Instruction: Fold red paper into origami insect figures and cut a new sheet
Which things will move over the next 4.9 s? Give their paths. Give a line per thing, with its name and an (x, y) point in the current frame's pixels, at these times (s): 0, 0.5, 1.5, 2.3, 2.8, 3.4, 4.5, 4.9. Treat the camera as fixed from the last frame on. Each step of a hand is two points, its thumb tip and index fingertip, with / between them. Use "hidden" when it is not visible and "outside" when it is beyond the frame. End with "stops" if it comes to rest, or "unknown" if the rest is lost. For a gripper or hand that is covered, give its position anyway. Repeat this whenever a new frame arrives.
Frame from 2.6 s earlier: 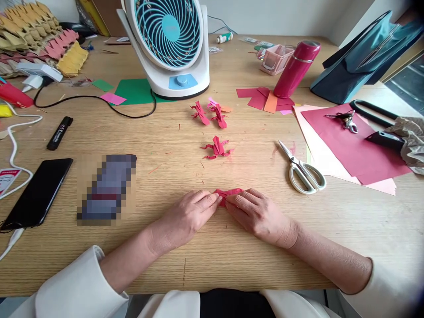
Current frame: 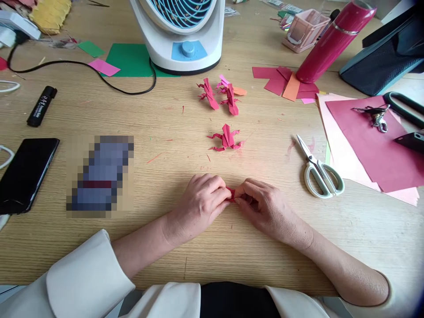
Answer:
left hand: (230, 200)/(227, 202) (223, 195)/(220, 198) (208, 192)/(209, 197) (211, 210)/(226, 199) (214, 211)/(228, 196) (213, 215)/(225, 197) (209, 221)/(217, 196) (209, 220)/(216, 196)
right hand: (240, 198)/(239, 205) (237, 199)/(241, 206) (238, 196)/(240, 199) (235, 194)/(232, 199) (237, 197)/(232, 200) (243, 213)/(230, 205) (243, 211)/(227, 203) (243, 210)/(226, 202)

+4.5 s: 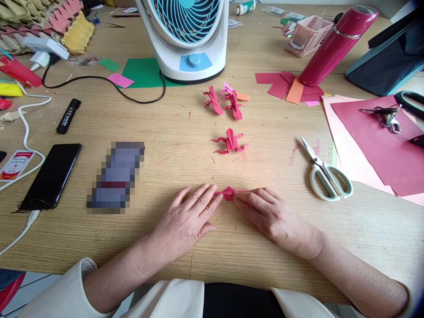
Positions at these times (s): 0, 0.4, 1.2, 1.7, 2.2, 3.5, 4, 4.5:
red folded paper figure: (229, 193) (228, 193) (228, 193) (230, 192) (234, 194) (243, 194) stops
left hand: (214, 221)/(222, 197) (214, 220)/(220, 197) (207, 217)/(214, 194) (226, 223)/(228, 197) (231, 229)/(233, 197) (240, 240)/(241, 200) (239, 238)/(242, 200) (239, 234)/(242, 199)
right hand: (247, 212)/(232, 204) (246, 211)/(230, 203) (245, 210)/(232, 200) (246, 212)/(231, 201) (250, 211)/(234, 201) (262, 214)/(248, 205) (258, 214)/(246, 208) (264, 213)/(256, 214)

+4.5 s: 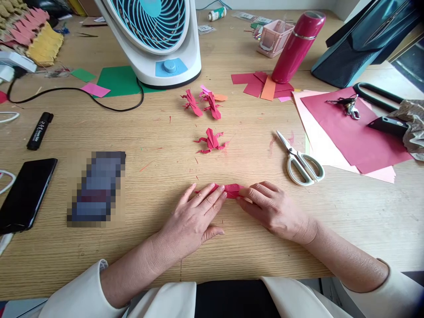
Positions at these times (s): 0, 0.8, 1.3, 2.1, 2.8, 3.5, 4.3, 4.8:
red folded paper figure: (229, 190) (230, 190) (236, 191) (240, 187) (228, 179) (226, 187) (221, 185) (221, 194)
left hand: (226, 228)/(227, 195) (223, 197)/(223, 189) (233, 198)/(231, 191) (239, 196)/(231, 200) (232, 186)/(226, 189) (233, 190)/(219, 198) (218, 186)/(211, 181) (221, 193)/(215, 194)
right hand: (247, 205)/(240, 207) (251, 187)/(242, 184) (236, 196)/(240, 197) (232, 197)/(237, 190) (232, 185)/(229, 181) (226, 191)/(231, 189) (224, 192)/(230, 194) (221, 198)/(226, 203)

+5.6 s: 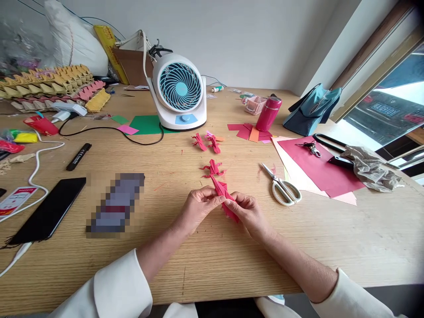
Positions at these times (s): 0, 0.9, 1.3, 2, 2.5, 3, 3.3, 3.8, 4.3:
red folded paper figure: (225, 198) (228, 209) (230, 209) (221, 201) (227, 198) (225, 207) (224, 206) (225, 201) (224, 196)
left hand: (228, 197)/(228, 198) (223, 209)/(226, 212) (221, 209)/(224, 216) (215, 199)/(217, 206) (225, 204)/(221, 204) (229, 206)/(227, 210) (228, 203)/(224, 210) (230, 204)/(225, 211) (234, 202)/(231, 202)
right hand: (225, 200)/(227, 210) (229, 202)/(220, 194) (232, 201)/(220, 196) (235, 197)/(228, 210) (233, 196)/(234, 198) (234, 195)/(231, 196) (230, 201)/(231, 200) stops

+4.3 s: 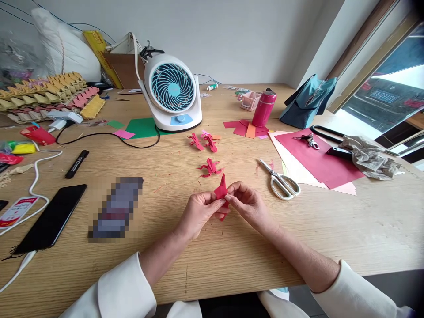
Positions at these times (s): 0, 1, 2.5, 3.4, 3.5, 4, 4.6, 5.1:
red folded paper figure: (222, 194) (224, 194) (229, 206) (228, 204) (224, 196) (221, 200) (209, 188) (208, 191)
left hand: (231, 199)/(229, 199) (227, 197)/(229, 199) (221, 205)/(228, 205) (222, 203)/(225, 204) (225, 200)/(222, 199) (227, 199)/(223, 201) (215, 186)/(208, 191) (213, 187)/(205, 194)
right hand: (226, 198)/(228, 196) (226, 197)/(228, 195) (231, 203)/(230, 205) (228, 203)/(229, 205) (227, 200)/(229, 202) (223, 200)/(228, 203) (217, 208)/(221, 210) (219, 211)/(219, 216)

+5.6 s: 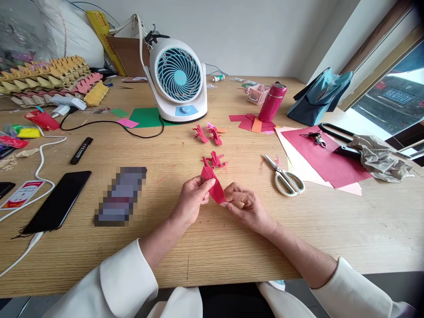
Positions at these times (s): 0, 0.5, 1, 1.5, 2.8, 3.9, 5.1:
right hand: (222, 204)/(222, 209) (227, 194)/(227, 193) (222, 195)/(219, 200) (221, 197)/(223, 206) (221, 197)/(228, 207) (234, 185)/(238, 184) (238, 186)/(235, 189)

